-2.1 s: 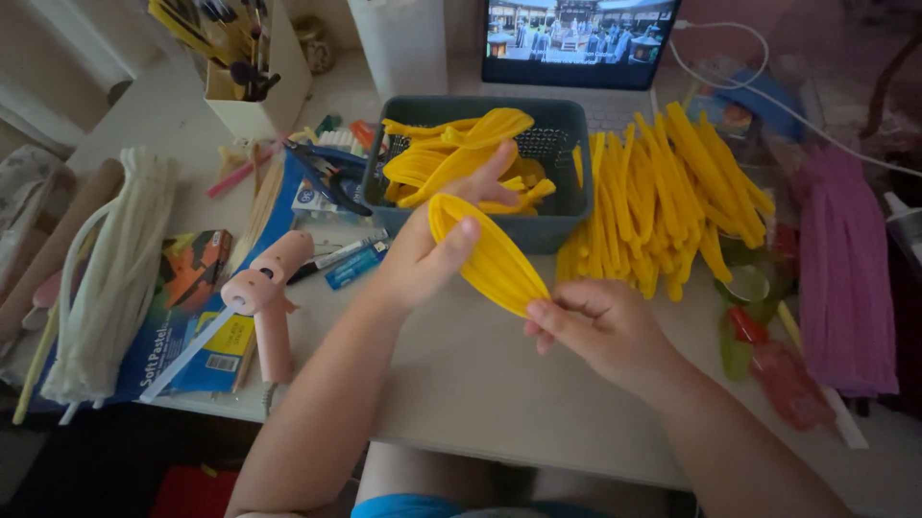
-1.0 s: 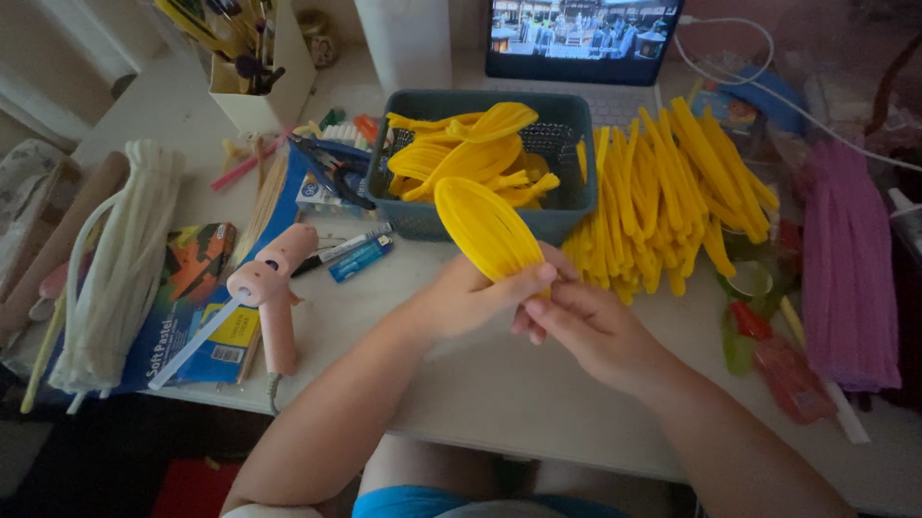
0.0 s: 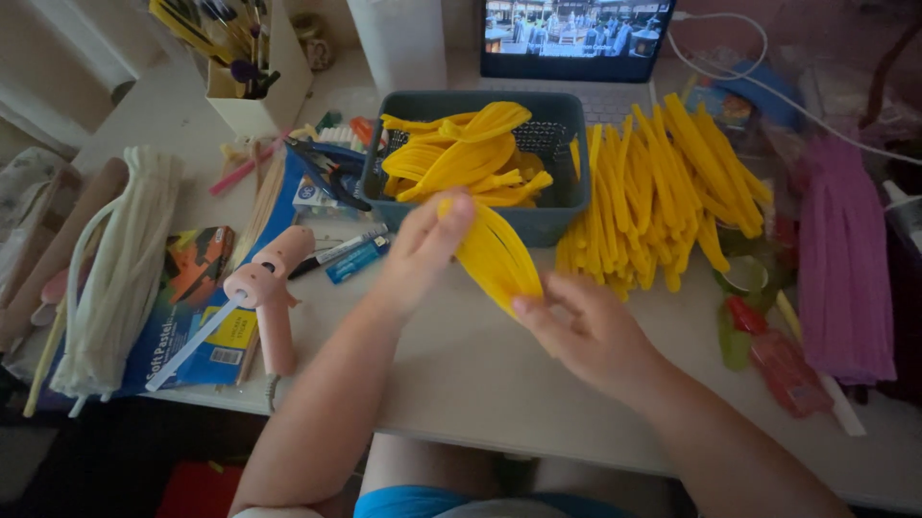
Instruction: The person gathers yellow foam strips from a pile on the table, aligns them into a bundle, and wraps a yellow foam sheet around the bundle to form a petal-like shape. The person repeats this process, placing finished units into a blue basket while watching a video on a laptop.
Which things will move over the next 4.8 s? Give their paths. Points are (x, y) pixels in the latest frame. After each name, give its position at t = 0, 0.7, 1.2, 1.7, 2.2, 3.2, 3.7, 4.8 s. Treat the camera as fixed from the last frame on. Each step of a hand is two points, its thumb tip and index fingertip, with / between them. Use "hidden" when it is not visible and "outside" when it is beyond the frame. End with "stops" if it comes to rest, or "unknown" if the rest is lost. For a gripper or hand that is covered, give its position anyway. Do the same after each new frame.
yellow pipe-cleaner petal: (496, 259) (507, 306) (487, 274) (499, 265) (494, 265) (486, 265) (479, 242) (533, 228)
left hand: (464, 204)/(485, 237) (509, 228)/(502, 268) (446, 193)/(467, 242) (469, 202)/(504, 197) (501, 224)/(523, 240) (518, 259)/(494, 277) (538, 263)/(528, 288) (518, 259)/(541, 267)
right hand: (523, 303)/(513, 315) (524, 293)/(503, 297) (506, 309)/(506, 352) (516, 304)/(510, 341) (520, 305)/(514, 342) (526, 298)/(514, 329) (531, 294)/(526, 330) (530, 297)/(526, 324)

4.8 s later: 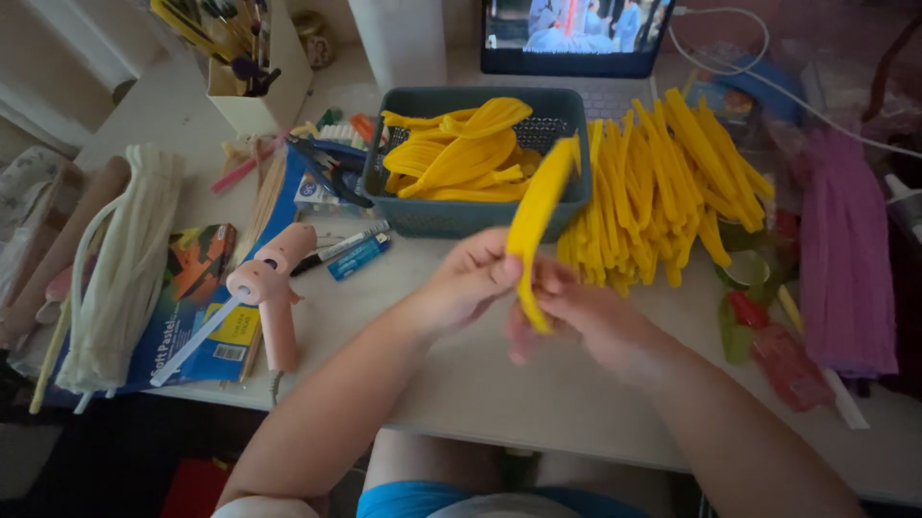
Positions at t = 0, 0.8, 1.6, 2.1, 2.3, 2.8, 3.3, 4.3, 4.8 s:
yellow pipe-cleaner petal: (536, 223) (599, 259) (601, 252) (580, 216) (550, 182) (470, 220) (483, 233) (473, 255) (494, 221)
left hand: (521, 254)/(544, 262) (565, 282)/(554, 312) (561, 286)/(547, 314) (546, 268)/(554, 285) (524, 252)/(552, 256) (520, 246)/(526, 257) (533, 252)/(533, 283) (408, 216)/(455, 193) (451, 188)/(443, 160)
right hand: (534, 293)/(530, 319) (617, 229)/(592, 206) (635, 209)/(594, 203) (686, 211)/(632, 167) (541, 302)/(525, 261) (527, 293)/(541, 294) (535, 286)/(529, 316) (533, 294)/(540, 338) (543, 276)/(549, 302)

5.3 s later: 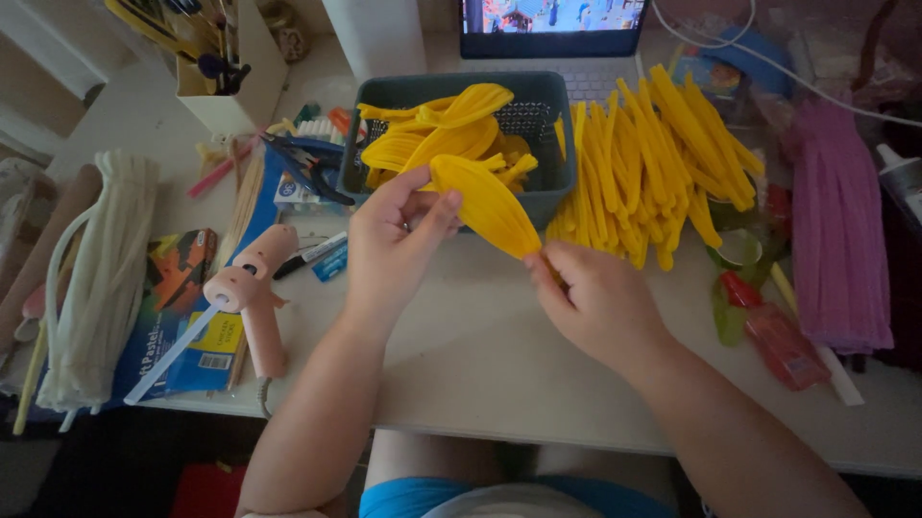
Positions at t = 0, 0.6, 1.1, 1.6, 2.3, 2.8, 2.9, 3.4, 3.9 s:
yellow pipe-cleaner petal: (486, 206) (479, 211) (481, 214) (477, 217) (488, 187) (341, 144) (312, 104) (466, 90) (446, 39)
bunch of yellow pipe-cleaner petals: (458, 117) (458, 117) (458, 117) (458, 117) (458, 117) (458, 117) (458, 117) (478, 110) (466, 94)
left hand: (455, 199)/(440, 170) (445, 183)/(446, 169) (444, 193)/(449, 178) (472, 210)/(483, 194) (518, 264)/(526, 236) (417, 176)/(404, 157) (358, 158)/(349, 127) (471, 163)/(440, 94) (446, 122)/(420, 63)
right hand: (533, 263)/(540, 283) (533, 265)/(540, 287) (531, 268)/(538, 287) (529, 270)/(532, 298) (537, 259)/(536, 307) (546, 246)/(517, 283) (546, 252)/(522, 278) (525, 267)/(521, 273) (519, 281)/(516, 284)

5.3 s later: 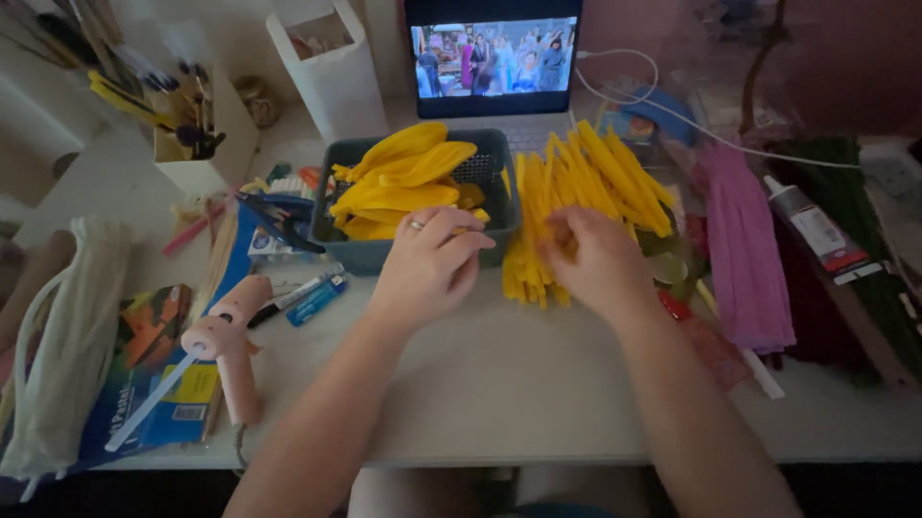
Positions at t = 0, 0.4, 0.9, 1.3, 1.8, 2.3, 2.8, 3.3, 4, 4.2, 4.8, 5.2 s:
bundle of yellow pipe cleaners: hidden hidden (631, 137) (654, 98) (527, 269) (468, 228) (480, 279) (472, 283) (465, 266) (474, 275) (469, 275) (461, 272)
left hand: (478, 251)/(484, 246) (473, 253)/(480, 249) (473, 245)/(484, 231) (479, 252)/(489, 241) (527, 269)/(527, 233) (460, 240)/(480, 247) (482, 250)/(496, 251) (491, 249)/(502, 258) (475, 238)/(490, 242) (480, 240)/(497, 249) (482, 240)/(496, 247) (480, 241)/(488, 238)
right hand: (547, 246)/(552, 227) (561, 236)/(565, 218) (686, 172)/(694, 159) (707, 165)/(718, 146) (542, 261)/(534, 249) (607, 197)/(608, 192) (604, 191)/(609, 194) (542, 253)/(551, 245) (659, 187)/(673, 175) (590, 233)/(588, 217) (542, 258)/(554, 251) (518, 272)/(516, 270)

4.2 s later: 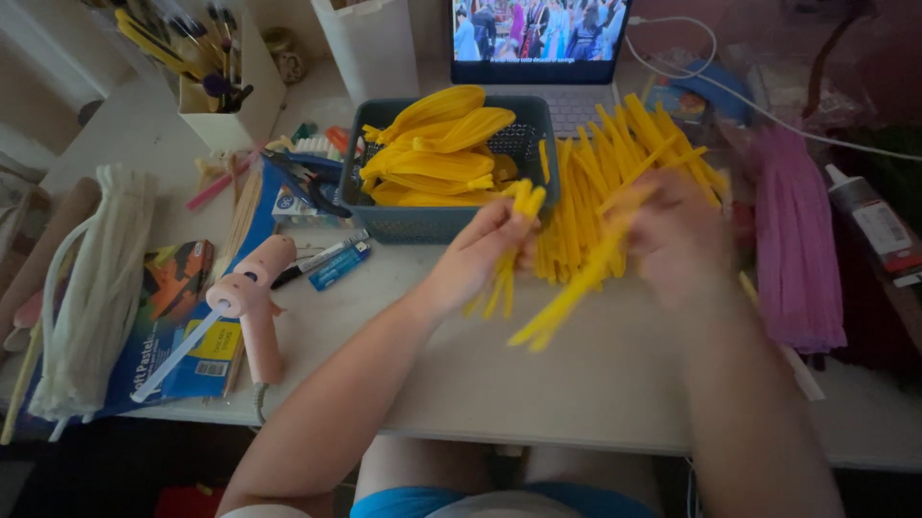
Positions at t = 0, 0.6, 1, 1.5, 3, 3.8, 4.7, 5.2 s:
bundle of yellow pipe cleaners: (509, 250) (502, 250) (496, 246) (526, 250) (532, 245) (528, 242) (551, 249) (546, 249)
left hand: (518, 213)/(535, 224) (520, 213)/(533, 222) (519, 214)/(526, 212) (551, 251)/(549, 242) (537, 241)/(535, 236) (517, 219)/(532, 229) (536, 266)/(535, 255) (528, 240)/(534, 241)
right hand: (641, 213)/(640, 195) (579, 238)/(592, 231) (556, 250)/(553, 248) (591, 207)/(575, 197) (571, 240)/(578, 256) (561, 232)/(569, 242) (568, 243)/(582, 252) (566, 240)/(575, 254)

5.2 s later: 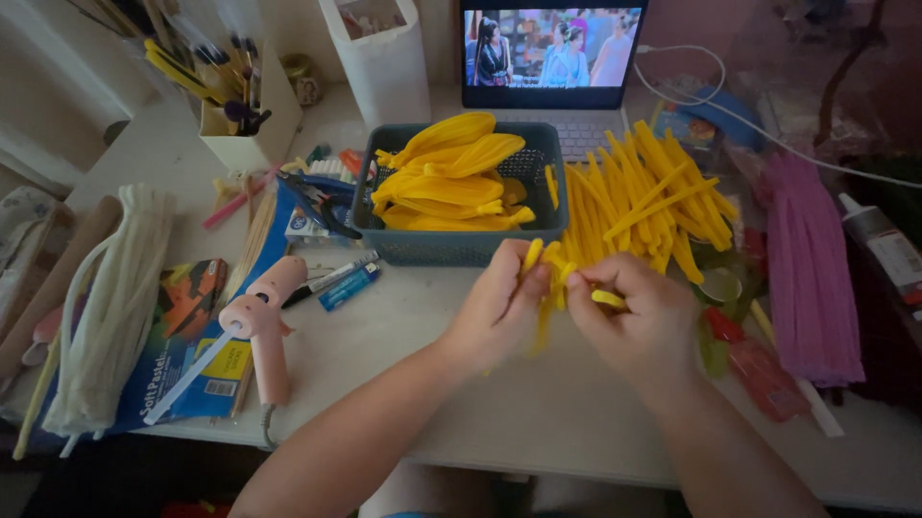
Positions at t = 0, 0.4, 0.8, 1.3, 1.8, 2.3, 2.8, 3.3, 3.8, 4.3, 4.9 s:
bundle of yellow pipe cleaners: (556, 276) (557, 279) (557, 280) (557, 284) (557, 290) (561, 273) (565, 267) (557, 280) (563, 283) (561, 279) (541, 308)
left hand: (539, 266)/(544, 268) (542, 275)/(542, 280) (546, 277)/(545, 282) (553, 288)/(552, 284) (556, 295)/(554, 286) (549, 286)/(548, 272) (547, 272)/(555, 266) (523, 268)/(534, 268) (540, 285)/(545, 270) (545, 289)/(550, 276) (544, 277)/(558, 295)
right hand: (576, 269)/(586, 282) (579, 274)/(589, 282) (577, 270)/(587, 284) (575, 276)/(588, 282) (569, 282)/(586, 288) (570, 273)/(586, 275) (583, 270)/(595, 279) (579, 278)/(594, 285) (578, 289)/(591, 292) (580, 279)/(582, 291) (582, 272)/(583, 285)

